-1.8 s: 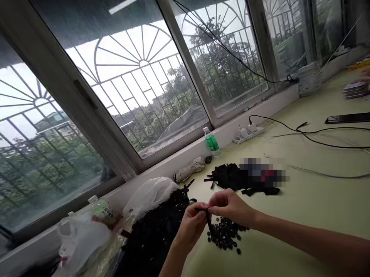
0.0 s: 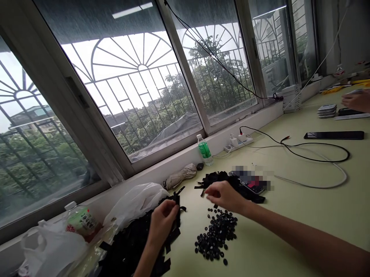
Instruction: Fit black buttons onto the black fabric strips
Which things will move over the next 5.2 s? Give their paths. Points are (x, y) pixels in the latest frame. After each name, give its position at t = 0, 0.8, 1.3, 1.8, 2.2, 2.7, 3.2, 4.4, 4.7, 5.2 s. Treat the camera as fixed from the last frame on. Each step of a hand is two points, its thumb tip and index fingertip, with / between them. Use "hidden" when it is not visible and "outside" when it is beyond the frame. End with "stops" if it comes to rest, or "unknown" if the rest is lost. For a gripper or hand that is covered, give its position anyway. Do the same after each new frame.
black fabric strip: hidden hidden (211, 197) (204, 205) (201, 210) (201, 212) (194, 212) (199, 217) stops
left hand: (179, 207)/(178, 209) (197, 231)/(199, 232) (208, 232)/(206, 238) (205, 218)/(204, 221) (203, 213)/(203, 216) (204, 213)/(203, 211) (193, 208)/(192, 207) (199, 213)/(200, 212) (199, 213)/(200, 213) (202, 211)/(202, 215)
right hand: (207, 198)/(206, 197) (238, 187)/(238, 189) (212, 204)/(208, 199) (206, 215)/(198, 201) (204, 223)/(195, 210) (204, 223)/(194, 211) (215, 226)/(208, 227) (200, 210)/(201, 213) stops

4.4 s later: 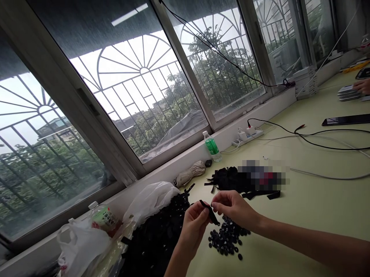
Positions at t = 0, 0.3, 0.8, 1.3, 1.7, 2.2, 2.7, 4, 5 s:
black fabric strip: (210, 212) (211, 212) (212, 211) (211, 211) (210, 210) (208, 214) (210, 218) (212, 215) (172, 213)
left hand: (210, 208)/(211, 208) (210, 208)/(211, 208) (212, 206)/(213, 211) (211, 205)/(212, 209) (209, 207)/(211, 207) (208, 211)/(209, 209) (210, 217)/(209, 212) (215, 218)/(215, 219) (171, 212)/(177, 209)
right hand: (211, 205)/(211, 209) (210, 207)/(211, 212) (211, 206)/(211, 211) (212, 203)/(213, 208) (211, 204)/(212, 210) (210, 207)/(211, 218) (212, 217)/(211, 219) (215, 218)/(217, 222) (225, 193)/(225, 195)

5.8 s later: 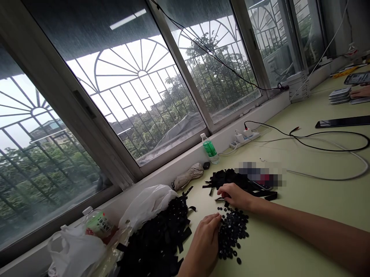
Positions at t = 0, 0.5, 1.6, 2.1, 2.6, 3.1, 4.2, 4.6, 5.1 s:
black fabric strip: (222, 198) (221, 201) (211, 210) (210, 213) (201, 214) (203, 215) (204, 214) (205, 216) (212, 219)
left hand: (218, 228)/(225, 215) (215, 227)/(223, 226) (212, 215)/(210, 214) (213, 214)/(211, 211) (200, 210)/(196, 212) (203, 212)/(198, 216) (203, 211)/(199, 214) (204, 211)/(202, 213) (211, 213)/(210, 215)
right hand: (225, 197)/(219, 198) (224, 203)/(215, 205) (214, 218)/(203, 205) (214, 222)/(201, 207) (220, 228)/(215, 229) (219, 227)/(218, 231) (223, 227)/(218, 230) (217, 219)/(215, 223) (208, 216)/(209, 216)

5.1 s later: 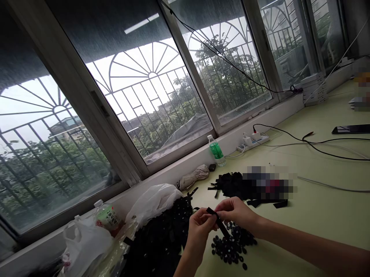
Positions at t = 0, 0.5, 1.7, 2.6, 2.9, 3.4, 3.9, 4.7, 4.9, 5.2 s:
black fabric strip: (218, 221) (218, 221) (220, 222) (184, 218) hidden hidden hidden hidden hidden hidden
black fabric strip: hidden hidden hidden hidden (233, 191) (230, 191) (226, 201) (221, 205) (221, 208) (219, 211)
left hand: (217, 214)/(216, 217) (218, 215)/(215, 218) (222, 214)/(220, 220) (184, 219)/(188, 216) (206, 230)/(214, 231) (213, 240)/(218, 237) (214, 240)/(219, 239) (214, 232)/(217, 232) (215, 232)/(218, 230) (216, 226)/(219, 228)
right hand: (214, 217)/(215, 217) (216, 216)/(216, 216) (216, 218)/(217, 219) (237, 198)/(226, 194) (237, 194)/(235, 199) (227, 187)/(228, 195) (222, 192)/(225, 204) (227, 212)/(218, 206) (226, 215)/(215, 208) (225, 220)/(213, 208)

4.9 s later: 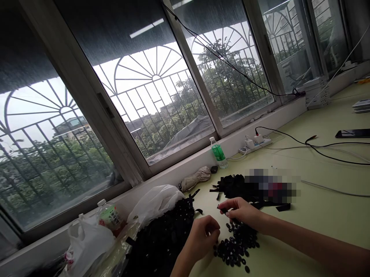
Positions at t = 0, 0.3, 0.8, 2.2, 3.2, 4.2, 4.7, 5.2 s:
black fabric strip: (223, 210) (221, 213) (220, 217) (219, 218) (215, 221) (218, 222) (220, 225) (221, 226)
left hand: (217, 233)/(220, 232) (219, 228)/(221, 230) (221, 224)/(218, 220) (221, 219)/(214, 218) (214, 216)/(211, 220) (217, 217)/(214, 221) (220, 219)/(215, 222) (221, 220)/(217, 223)
right hand: (229, 217)/(218, 209) (227, 222)/(215, 210) (223, 227)/(212, 210) (220, 227)/(209, 211) (229, 245)/(224, 244) (230, 228)/(228, 235) (226, 225)/(222, 230) (221, 224)/(220, 228)

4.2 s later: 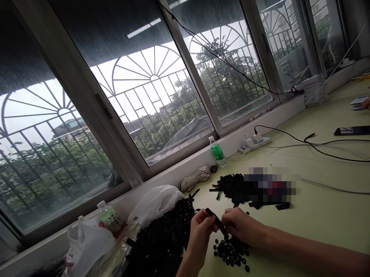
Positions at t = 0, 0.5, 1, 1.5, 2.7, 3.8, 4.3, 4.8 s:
black fabric strip: (217, 222) (220, 225) (221, 226) stops
left hand: (217, 217)/(214, 221) (220, 219)/(215, 222) (220, 219)/(216, 223) (222, 222)/(219, 224) (224, 225)/(221, 226) stops
right hand: (230, 228)/(228, 235) (226, 225)/(222, 230) (221, 224)/(219, 227) (221, 226)/(220, 226) (224, 225)/(221, 227) (226, 225)/(222, 229) stops

